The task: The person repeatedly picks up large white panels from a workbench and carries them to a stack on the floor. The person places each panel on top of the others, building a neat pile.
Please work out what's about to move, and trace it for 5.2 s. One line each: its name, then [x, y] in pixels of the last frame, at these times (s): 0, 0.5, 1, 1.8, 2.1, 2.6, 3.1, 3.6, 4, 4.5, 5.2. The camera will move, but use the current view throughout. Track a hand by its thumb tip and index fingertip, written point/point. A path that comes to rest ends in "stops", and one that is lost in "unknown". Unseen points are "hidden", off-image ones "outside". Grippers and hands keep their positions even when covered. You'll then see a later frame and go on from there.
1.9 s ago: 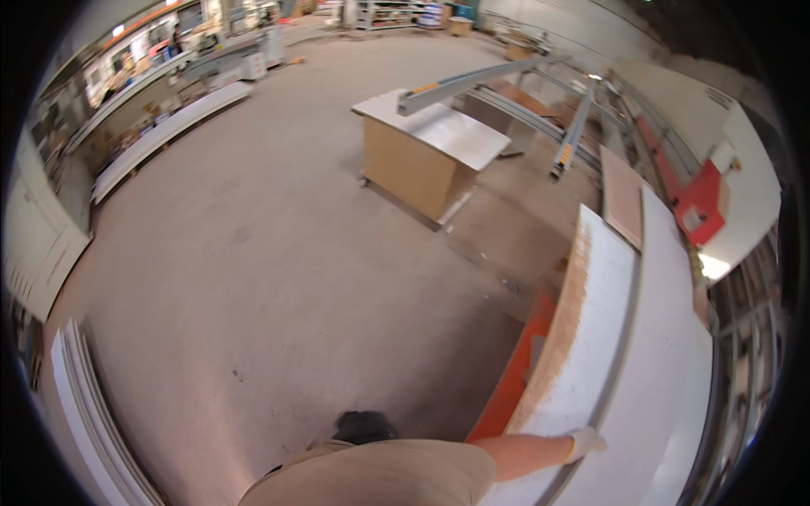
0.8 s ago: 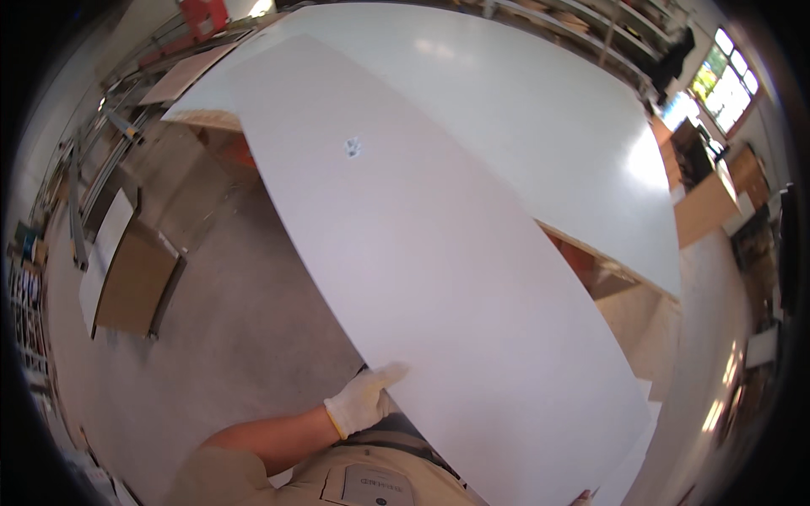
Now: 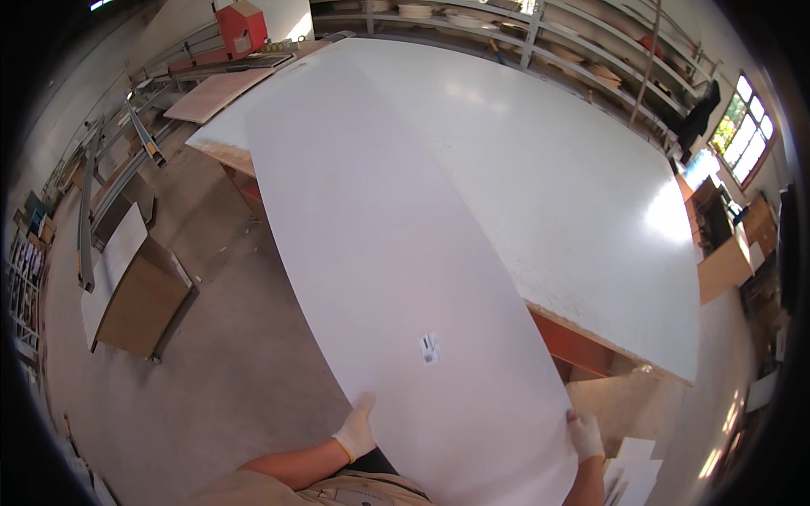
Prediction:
large white panel with label: [411, 304] [415, 350] outside hidden hidden hidden hidden hidden outside stops
left hand: [364, 391]/[388, 390] [321, 370]/[360, 371] [418, 479]/[450, 480] outside outside outside outside outside outside outside outside
right hand: [569, 411]/[566, 424] outside unknown

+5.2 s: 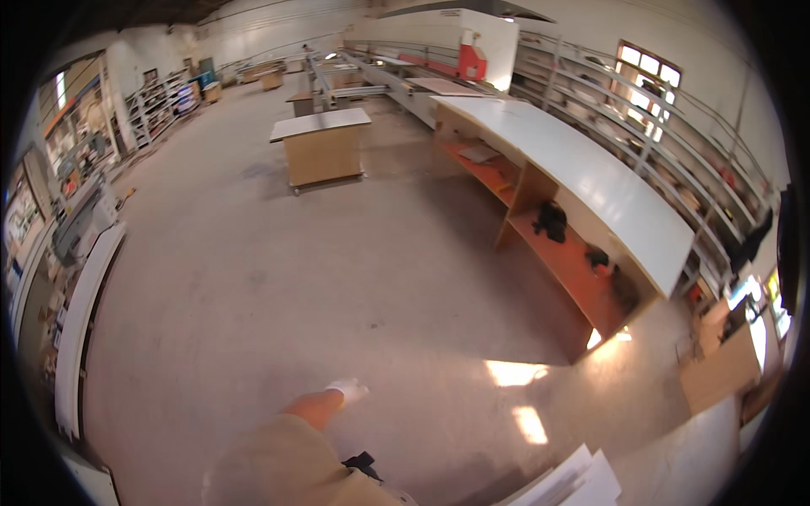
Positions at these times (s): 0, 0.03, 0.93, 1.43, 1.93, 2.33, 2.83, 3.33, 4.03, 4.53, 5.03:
left hand: [371, 405]/[360, 405] [367, 391]/[357, 392] [407, 324]/[405, 336] [425, 256]/[423, 265] [434, 222]/[435, 229] [444, 170]/[441, 177] [475, 131]/[474, 134] [478, 129]/[477, 133] [477, 128]/[476, 132] [473, 123]/[474, 129] [463, 116]/[469, 123]
right hand: outside outside [525, 292]/[520, 293] [522, 207]/[519, 203] [517, 165]/[517, 161] [518, 161]/[518, 157] [512, 151]/[513, 150] [515, 148]/[516, 149] stops

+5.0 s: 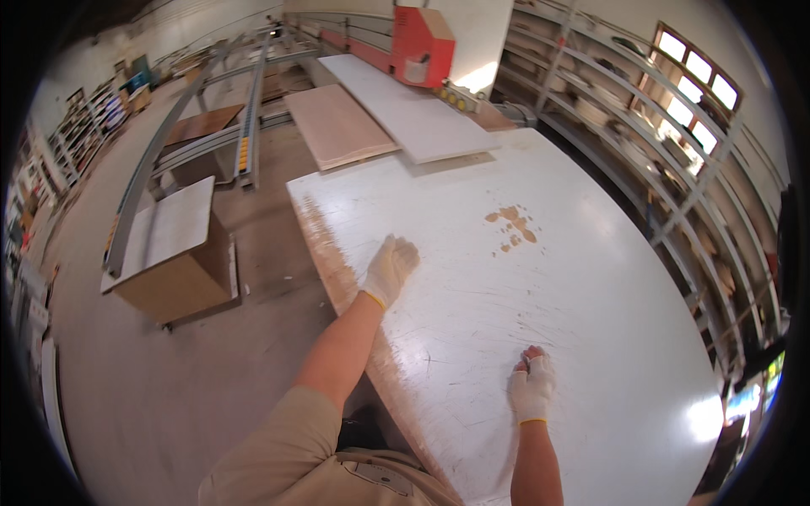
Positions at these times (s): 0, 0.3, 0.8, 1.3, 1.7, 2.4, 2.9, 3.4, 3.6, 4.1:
long white panel with label: [392, 104] [392, 104] [445, 114] [453, 158] [491, 200] [492, 288] [465, 392] hidden hidden hidden
left hand: [387, 236]/[406, 240] [409, 196]/[422, 210] [448, 194]/[459, 199] [502, 257]/[505, 263] [536, 315]/[536, 327] [478, 438]/[486, 446] [384, 329]/[409, 331] [401, 456]/[432, 475] outside outside
right hand: [524, 367]/[526, 357] [525, 372]/[529, 363] [528, 378]/[531, 370] [548, 382]/[549, 370] [610, 345]/[608, 334] [588, 321]/[584, 335] outside unknown

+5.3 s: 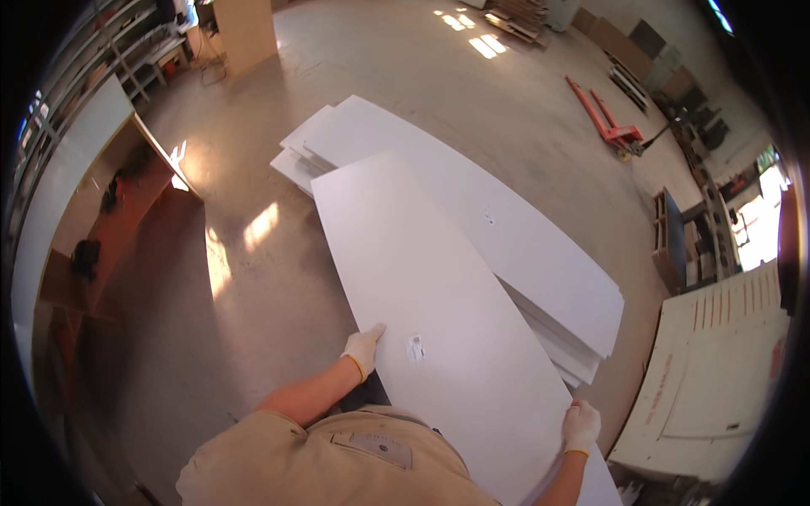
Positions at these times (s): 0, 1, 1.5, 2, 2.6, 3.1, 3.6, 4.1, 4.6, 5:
long white panel with label: [449, 335] [470, 236] [413, 178] stops
left hand: [379, 327]/[381, 339] [467, 251]/[467, 262] [442, 283]/[440, 300] [364, 300]/[370, 313] [297, 404]/[305, 409] [215, 365]/[222, 369] [179, 337]/[184, 343] [199, 254]/[203, 263] [203, 258]/[207, 269] [207, 252]/[209, 263]
right hand: [574, 402]/[572, 412] [572, 220]/[574, 231] [524, 300]/[522, 301] [479, 247]/[477, 242] [348, 237]/[353, 241] [243, 213]/[250, 214] [302, 180]/[313, 170] [293, 187]/[295, 183] [319, 169]/[314, 173] [314, 168]/[310, 171]

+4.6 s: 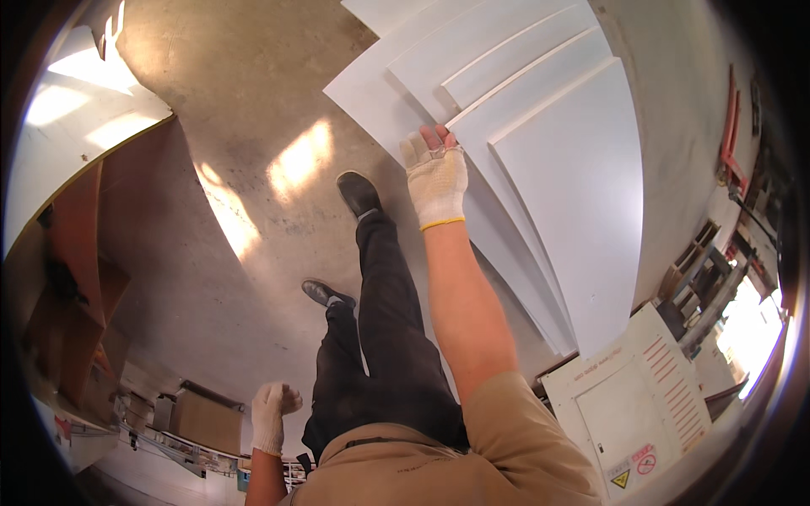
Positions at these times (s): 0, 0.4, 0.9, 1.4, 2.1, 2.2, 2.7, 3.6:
left hand: [276, 384]/[286, 387] [275, 374]/[285, 378] [274, 360]/[283, 367] [279, 354]/[286, 361] [282, 351]/[292, 357] [281, 351]/[291, 357] [289, 348]/[298, 353] [324, 383]/[336, 382]
right hand: [456, 136]/[438, 131] [445, 131]/[431, 123] [445, 137]/[430, 129] [446, 136]/[430, 129] [471, 114]/[422, 113] [468, 112]/[418, 109] [454, 85]/[486, 72] [452, 228]/[448, 216]

